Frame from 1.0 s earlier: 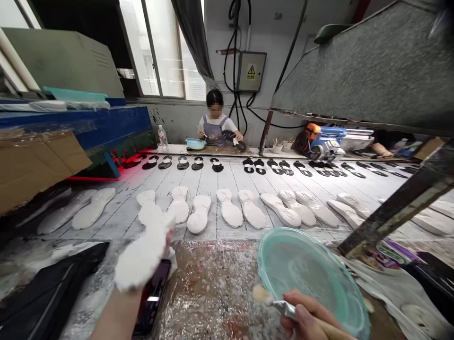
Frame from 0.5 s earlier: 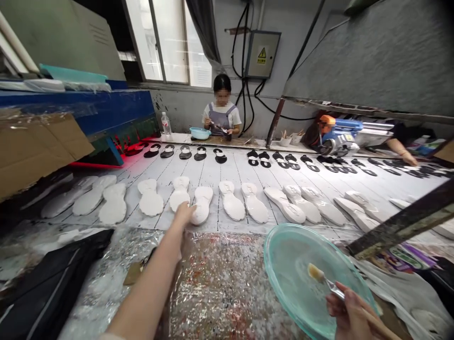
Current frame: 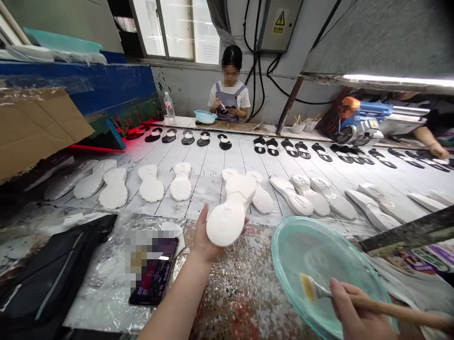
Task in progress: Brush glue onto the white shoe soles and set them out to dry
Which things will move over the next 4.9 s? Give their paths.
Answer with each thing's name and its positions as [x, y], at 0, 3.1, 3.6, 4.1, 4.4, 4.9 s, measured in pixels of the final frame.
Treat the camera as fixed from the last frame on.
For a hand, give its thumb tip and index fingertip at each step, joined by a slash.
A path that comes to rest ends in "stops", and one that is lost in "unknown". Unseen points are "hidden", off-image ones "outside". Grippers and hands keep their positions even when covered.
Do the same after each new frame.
wooden-handled glue brush: [362, 303] hidden hidden outside outside [382, 329]
white shoe sole: [231, 210] [217, 225] [219, 234] [223, 248] [236, 250] [215, 213]
left hand: [213, 200]/[234, 204] [211, 230]/[219, 227] [218, 224]/[237, 222] [231, 237]/[238, 230] [242, 262]/[236, 240] [208, 221]/[221, 218]

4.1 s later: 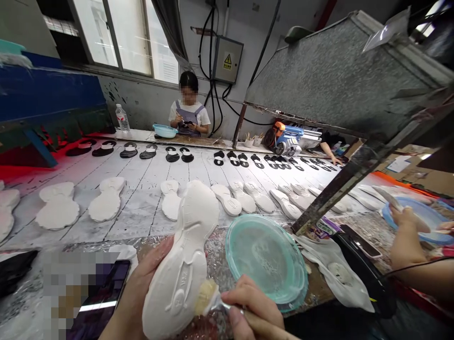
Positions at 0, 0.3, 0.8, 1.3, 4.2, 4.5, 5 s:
wooden-handled glue brush: [245, 316] [240, 308] [294, 286] [272, 262] hidden [278, 284] [254, 305]
white shoe sole: [181, 260] [195, 259] [174, 227] [184, 291] [189, 263] [184, 264] [192, 271]
left hand: [183, 243]/[192, 237] [193, 263]/[191, 247] [164, 235]/[176, 228] [182, 254]/[205, 261] [175, 230]/[203, 230] [175, 230]/[205, 234] [188, 236]/[207, 242]
right hand: [232, 307]/[223, 307] [238, 297]/[228, 289] [262, 267]/[256, 269] [254, 257]/[259, 275] unknown

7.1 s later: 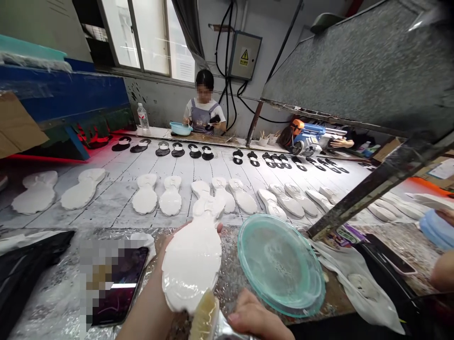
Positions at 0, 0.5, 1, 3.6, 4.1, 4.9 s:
wooden-handled glue brush: hidden [276, 339] [302, 330] hidden hidden [304, 287]
white shoe sole: [194, 255] [199, 273] [212, 277] [187, 245] [136, 221] [75, 192]
white shoe sole: [201, 191] [201, 191] [201, 191] [201, 191] [201, 191] [178, 198]
left hand: [204, 229]/[219, 229] [220, 231]/[233, 241] [216, 236]/[231, 262] [171, 224]/[194, 222] unknown

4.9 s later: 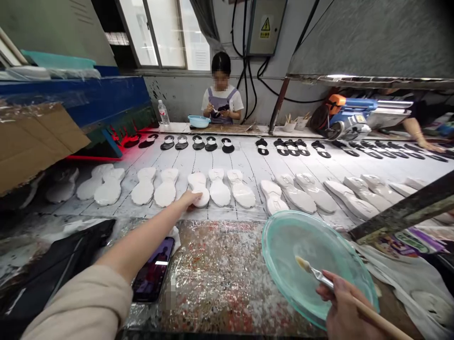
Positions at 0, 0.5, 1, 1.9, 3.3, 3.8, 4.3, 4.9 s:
wooden-handled glue brush: [344, 296] [357, 299] [315, 260] [308, 334] [243, 329] [232, 331] [222, 333] [291, 324]
white shoe sole: [199, 189] [193, 188] [222, 251] [221, 247] [210, 234] [200, 231] [206, 241] [220, 260]
left hand: [198, 190]/[197, 192] [173, 181]/[193, 181] [219, 233]/[236, 237] [219, 232]/[234, 231] [201, 224]/[212, 218] [196, 229]/[204, 213] [203, 222]/[223, 220] [224, 243]/[224, 233]
right hand: [330, 279]/[325, 273] [338, 276]/[335, 274] [291, 254]/[293, 264] [267, 313]/[265, 302] [237, 318]/[236, 314] unknown

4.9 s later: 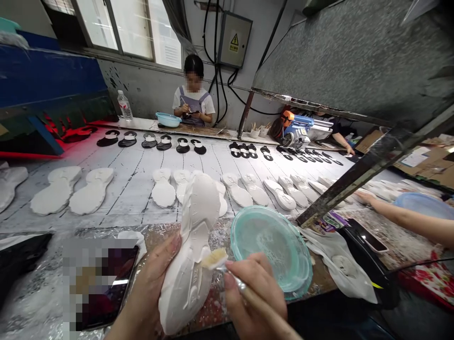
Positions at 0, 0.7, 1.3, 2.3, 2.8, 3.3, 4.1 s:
wooden-handled glue brush: [252, 297] [303, 271] [282, 247] [252, 299] [212, 309] [220, 325] [271, 262]
white shoe sole: [190, 253] [191, 233] [190, 267] [196, 250] [197, 253] [187, 250] [201, 265]
left hand: [194, 241]/[195, 232] [181, 219]/[195, 218] [190, 233]/[207, 238] [185, 237]/[204, 230] [186, 229]/[207, 231] [181, 220]/[208, 225] [204, 235]/[210, 226]
right hand: [231, 274]/[225, 270] [266, 251]/[267, 249] [258, 248]/[261, 258] [219, 278]/[212, 285] [207, 304]/[202, 298] [224, 312]/[216, 310] [244, 262]/[235, 270]

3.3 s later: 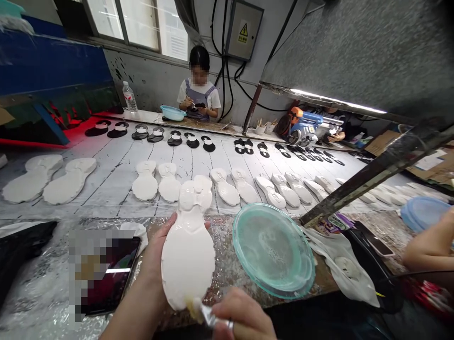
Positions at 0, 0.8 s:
wooden-handled glue brush: [220, 323] [274, 262]
white shoe sole: [189, 246] [203, 261]
left hand: [183, 215]/[210, 222] [207, 232]/[212, 222]
right hand: [224, 310]/[217, 307] [247, 261]/[237, 268]

